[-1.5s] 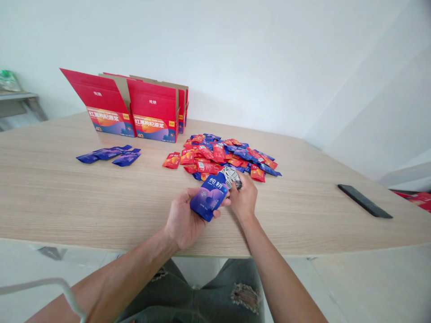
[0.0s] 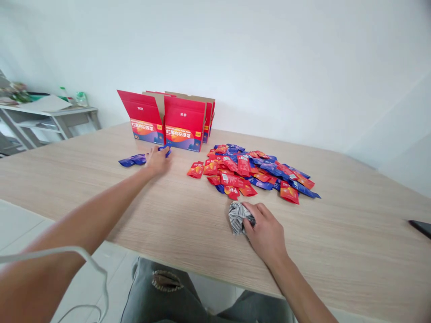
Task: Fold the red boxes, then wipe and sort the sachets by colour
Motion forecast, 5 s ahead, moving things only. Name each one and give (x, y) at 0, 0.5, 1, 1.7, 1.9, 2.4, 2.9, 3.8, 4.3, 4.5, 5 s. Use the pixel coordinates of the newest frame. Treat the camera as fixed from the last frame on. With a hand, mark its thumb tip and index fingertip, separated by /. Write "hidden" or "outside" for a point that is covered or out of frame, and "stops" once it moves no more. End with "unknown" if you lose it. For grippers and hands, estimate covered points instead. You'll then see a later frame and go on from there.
grey striped cloth: (239, 217) (241, 216) (243, 214) (249, 211) (257, 204) (232, 191) (221, 194) (219, 193) (225, 183) (226, 180) (221, 184)
blue sachet: (220, 188) (220, 188) (217, 186) (213, 182) (217, 183) (227, 210) (227, 197) (228, 178) (225, 204) (224, 201) (215, 196)
left hand: (170, 158)/(169, 150) (220, 188)/(218, 187) (244, 195)/(234, 184) (219, 189)/(219, 178) (218, 176)/(223, 174) (222, 189)/(234, 187) (218, 177)/(229, 178) (218, 180)/(219, 179) (218, 176)/(229, 178) (220, 178)/(231, 179) (213, 178)/(221, 175)
right hand: (248, 216)/(242, 204) (250, 216)/(244, 203) (251, 214)/(246, 201) (258, 211)/(254, 199) (260, 208)/(257, 190) (237, 193)/(232, 180) (228, 195)/(220, 182) (228, 194)/(220, 181) (232, 184)/(227, 172) (232, 181)/(228, 170) (227, 190)/(220, 177)

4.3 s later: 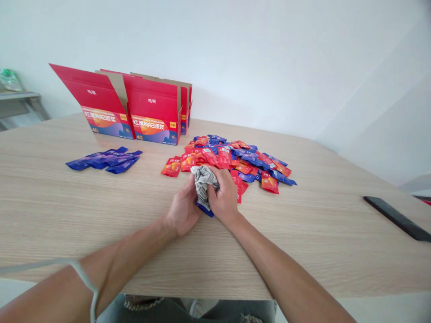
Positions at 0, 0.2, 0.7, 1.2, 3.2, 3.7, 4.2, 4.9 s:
grey striped cloth: (204, 182) (204, 179) (200, 183) (227, 179) (207, 192) (215, 180) (201, 191) (201, 188)
blue sachet: (205, 206) (203, 203) (193, 198) (200, 187) hidden hidden hidden hidden
blue sachet: hidden hidden hidden hidden (222, 153) (208, 174) (205, 169) (209, 170)
left hand: (196, 175)/(208, 176) (198, 177)/(210, 177) (190, 177)/(199, 174) (199, 188)/(199, 171) (209, 150)/(210, 148) (207, 190)/(208, 178) (202, 170)/(213, 176) (197, 172)/(210, 173)
right hand: (212, 182)/(206, 169) (212, 178)/(207, 167) (207, 188)/(199, 174) (231, 181)/(227, 169) (214, 189)/(208, 182) (221, 184)/(218, 175) (209, 192)/(201, 180) (214, 188)/(206, 175)

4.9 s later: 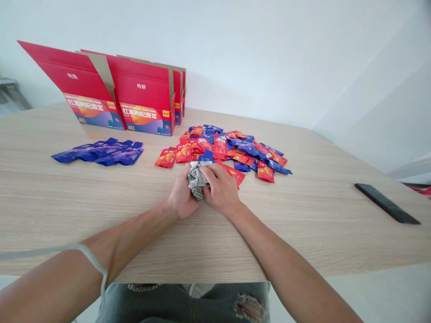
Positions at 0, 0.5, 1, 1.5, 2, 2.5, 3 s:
grey striped cloth: (197, 179) (225, 164) (214, 170) (218, 164) (201, 173) (226, 170) (204, 180)
blue sachet: (205, 161) (203, 172) (192, 168) (210, 186) (198, 185) (191, 153) (132, 145)
left hand: (192, 162)/(206, 164) (198, 167)/(209, 167) (196, 167)/(196, 161) (207, 173)/(217, 174) (201, 163)/(208, 166) (191, 160)/(195, 156) (131, 153)/(131, 151)
right hand: (210, 178)/(202, 166) (231, 166)/(229, 155) (215, 170)/(217, 161) (227, 165)/(225, 158) (205, 176)/(201, 167) (232, 170)/(232, 161) (210, 180)/(207, 170)

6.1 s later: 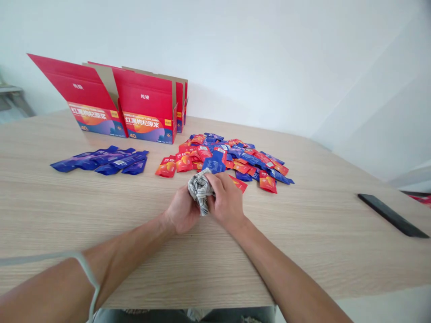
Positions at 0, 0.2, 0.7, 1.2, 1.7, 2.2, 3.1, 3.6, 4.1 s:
grey striped cloth: (201, 189) (205, 189) (206, 184) (232, 173) (200, 194) (224, 175) (201, 187) (217, 185) (196, 206)
blue sachet: hidden (205, 174) (203, 198) (203, 190) (197, 173) (209, 196) (196, 199) (171, 159) (125, 152)
right hand: (208, 190)/(201, 177) (212, 189)/(206, 178) (211, 186)/(208, 174) (239, 175)/(237, 165) (211, 190)/(205, 179) (231, 177)/(227, 168) (208, 189)/(201, 178) (226, 186)/(220, 176) (203, 204)/(196, 194)

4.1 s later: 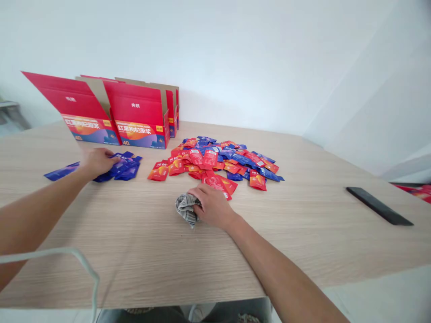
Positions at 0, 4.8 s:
grey striped cloth: (187, 207) (166, 192)
left hand: (120, 158)/(113, 159) (150, 172)/(162, 174)
right hand: (195, 205)/(187, 196) (163, 229)/(163, 195)

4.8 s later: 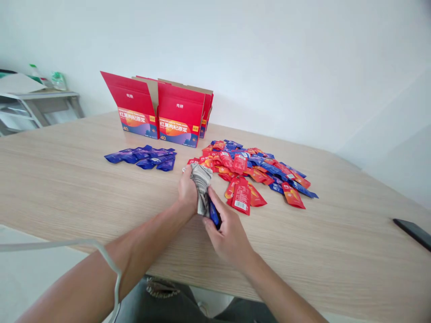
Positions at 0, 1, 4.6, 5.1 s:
grey striped cloth: (201, 187) (213, 207) (209, 206) hidden
blue sachet: (214, 213) (188, 141) hidden hidden
blue sachet: hidden hidden (214, 181) (173, 145)
left hand: (190, 166)/(200, 170) (225, 178)/(224, 178) (197, 169)/(202, 169) unknown
right hand: (203, 219)/(204, 189) (185, 142)/(188, 142) (219, 179)/(218, 184) (166, 143)/(164, 145)

